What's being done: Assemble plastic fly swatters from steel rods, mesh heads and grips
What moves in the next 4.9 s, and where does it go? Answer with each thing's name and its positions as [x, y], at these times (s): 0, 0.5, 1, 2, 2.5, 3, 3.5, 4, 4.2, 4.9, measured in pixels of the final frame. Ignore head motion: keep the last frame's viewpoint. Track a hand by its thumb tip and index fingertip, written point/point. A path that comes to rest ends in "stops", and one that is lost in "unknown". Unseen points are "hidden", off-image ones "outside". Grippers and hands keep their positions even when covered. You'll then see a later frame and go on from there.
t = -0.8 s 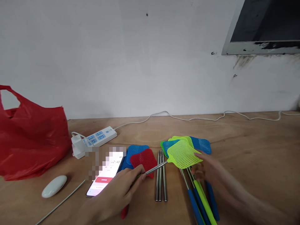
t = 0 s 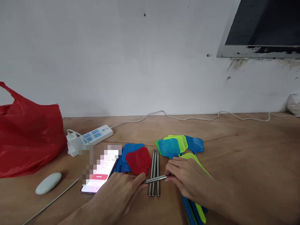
lime green fly swatter: [166, 177] [175, 175] [165, 190] [169, 180] [175, 176] [174, 172] [168, 170] [178, 156] [180, 157] [178, 161]
left hand: [144, 184]/[141, 190] [140, 184]/[136, 191] [142, 194]/[136, 202] [135, 186]/[131, 192] [129, 184]/[124, 194] [132, 184]/[127, 190] [138, 180]/[137, 183] [149, 189]/[149, 194] [142, 178]/[139, 186] [131, 174]/[126, 172]
right hand: [169, 176]/[169, 181] [176, 173]/[177, 181] [168, 186]/[170, 193] [173, 180]/[178, 185] [198, 160]/[194, 149] [190, 168]/[194, 179] [186, 160]/[188, 171] [175, 160]/[167, 163] [178, 148]/[180, 162] [182, 156]/[188, 166]

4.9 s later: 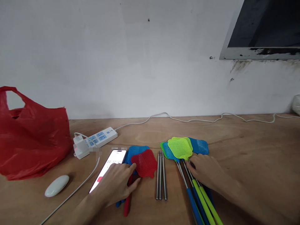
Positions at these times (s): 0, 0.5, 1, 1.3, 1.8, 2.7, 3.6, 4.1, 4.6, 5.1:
lime green fly swatter: [185, 164] [193, 163] stops
red plastic grip: [128, 199] [129, 197] [137, 191] [142, 184] [145, 180] [143, 180] [144, 185] [146, 188] [179, 176] [183, 180]
steel telescopic rod: [165, 176] [165, 176] [172, 173] [174, 174] [175, 169] [176, 164] [171, 172] [170, 181] [199, 159] [193, 161]
left hand: [138, 176]/[132, 175] [134, 179]/[132, 179] [147, 177]/[142, 171] [148, 179]/[146, 174] [148, 180]/[148, 179] [147, 182]/[152, 176] [149, 187]/[154, 185] [151, 190]/[155, 191] [144, 174]/[147, 168] [144, 178]/[146, 171]
right hand: [187, 159]/[194, 169] [170, 181]/[165, 180] [172, 178]/[175, 182] [176, 177]/[173, 177] [176, 173]/[174, 166] [184, 156]/[180, 159] [175, 171]/[176, 170] [168, 183]/[169, 181] [204, 149]/[200, 156] [186, 162]/[182, 165]

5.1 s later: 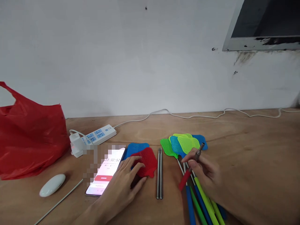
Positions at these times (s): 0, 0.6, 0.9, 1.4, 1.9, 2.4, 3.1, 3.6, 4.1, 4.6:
red mesh swatter head: [145, 162] [146, 164] [144, 165] [143, 165] [140, 159] [139, 158] [137, 155] [139, 158] [150, 140] [212, 145]
red plastic grip: [185, 179] [182, 177] [181, 178] [185, 184] [210, 195] [209, 197] [210, 196] [210, 202] [211, 198] [157, 174]
steel telescopic rod: [195, 158] [185, 154] [182, 152] [181, 149] [173, 173] [171, 177] [171, 174] [171, 178] [177, 166] [181, 162]
left hand: [143, 176]/[146, 169] [145, 177]/[143, 167] [144, 179]/[141, 166] [144, 177]/[142, 160] [143, 167]/[138, 150] [144, 167]/[137, 148] [133, 156]/[128, 140] [135, 159]/[130, 141] [132, 157]/[123, 137] [144, 177]/[149, 169]
right hand: [188, 159]/[183, 163] [179, 162]/[174, 167] [177, 163]/[173, 163] [180, 156]/[176, 151] [179, 179]/[169, 178] [178, 183]/[169, 178] [178, 181]/[169, 176] [176, 184]/[164, 181] [178, 166]/[176, 173] [189, 149]/[179, 158]

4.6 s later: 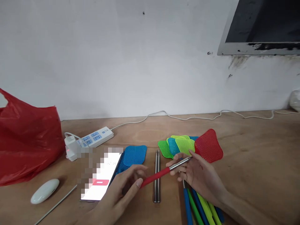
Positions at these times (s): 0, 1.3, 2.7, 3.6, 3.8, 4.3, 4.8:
red mesh swatter head: [209, 147] [197, 167] [196, 153] [194, 133] [189, 134] [180, 133] [174, 140]
red plastic grip: [155, 177] [139, 205] [139, 187] [191, 205] [188, 203] [185, 196] [202, 194]
steel telescopic rod: [178, 164] [159, 191] [160, 173] [191, 173] [187, 172] [183, 168] [188, 170]
left hand: [141, 180]/[147, 172] [155, 198]/[150, 206] [146, 187]/[150, 186] [144, 181]/[144, 188] [141, 180]/[141, 189] stops
right hand: [187, 151]/[177, 160] [170, 179]/[170, 179] [184, 156]/[172, 159] [190, 147]/[187, 159] [185, 147]/[184, 160] [177, 152]/[177, 150] [180, 154]/[180, 148]

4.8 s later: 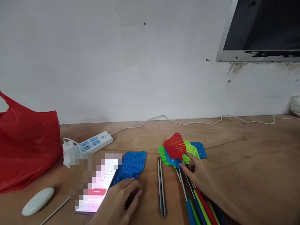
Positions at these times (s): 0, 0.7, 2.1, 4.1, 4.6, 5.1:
steel telescopic rod: [163, 186] [163, 186] [172, 185] [160, 156] [161, 157] [160, 165]
blue plastic grip: hidden hidden [130, 194] hidden [141, 187] [142, 189]
left hand: [140, 189]/[139, 200] [137, 186]/[133, 199] [134, 191]/[135, 196] unknown
right hand: [181, 161]/[181, 154] [176, 181]/[166, 177] [175, 192]/[172, 191] [166, 142]/[166, 149] [168, 145]/[166, 152] [164, 153]/[160, 164]

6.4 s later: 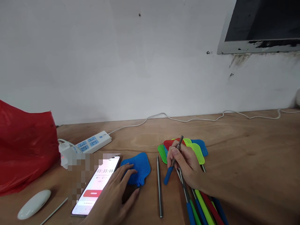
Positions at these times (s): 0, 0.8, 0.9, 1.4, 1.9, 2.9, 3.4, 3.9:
steel telescopic rod: [176, 152] [177, 153] [177, 153] [170, 146] [163, 185] [159, 181] [158, 181] [159, 177]
blue plastic grip: [168, 176] [168, 177] [169, 177] [167, 174] [210, 194] [206, 200] [207, 205] [203, 205]
blue mesh swatter head: [138, 167] [139, 178] [139, 179] [138, 181] [132, 174] [128, 171] [125, 169] [133, 162]
left hand: [137, 187]/[138, 174] [140, 194]/[137, 181] [140, 194]/[137, 181] [138, 198]/[136, 176] [136, 184]/[129, 161] [135, 175]/[125, 158] [125, 167]/[119, 151] [127, 167]/[119, 148]
right hand: [172, 147]/[172, 160] [173, 149]/[172, 161] [172, 148]/[172, 160] [165, 146]/[163, 159] [159, 188]/[160, 210] [152, 186]/[157, 198] [152, 188]/[153, 197] [150, 183]/[158, 187]

